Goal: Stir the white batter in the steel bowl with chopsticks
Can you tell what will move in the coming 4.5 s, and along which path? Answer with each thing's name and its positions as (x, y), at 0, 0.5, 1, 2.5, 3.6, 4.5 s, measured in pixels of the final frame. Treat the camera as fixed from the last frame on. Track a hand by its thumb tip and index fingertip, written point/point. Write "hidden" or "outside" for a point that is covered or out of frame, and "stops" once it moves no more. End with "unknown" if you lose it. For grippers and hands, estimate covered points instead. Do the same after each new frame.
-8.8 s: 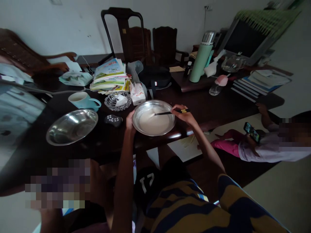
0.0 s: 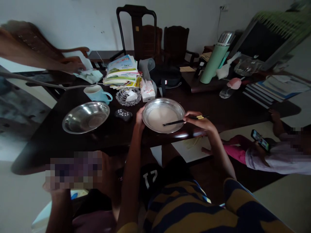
black chopsticks with gold ends: (183, 121) (187, 115) (174, 113) (176, 116) (188, 115) (185, 118)
right hand: (183, 118)/(184, 120) (186, 113)/(187, 116) (172, 112)/(174, 113) (176, 113)/(180, 116) (186, 112)/(190, 115) (184, 115)/(188, 118)

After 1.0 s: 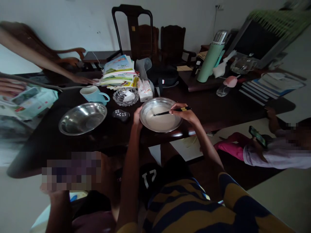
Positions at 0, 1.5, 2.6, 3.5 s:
black chopsticks with gold ends: (171, 112) (173, 115) (185, 114) (183, 117)
right hand: (169, 112)/(171, 112) (173, 113)/(177, 115) (183, 111)/(187, 114) (181, 114)/(185, 117)

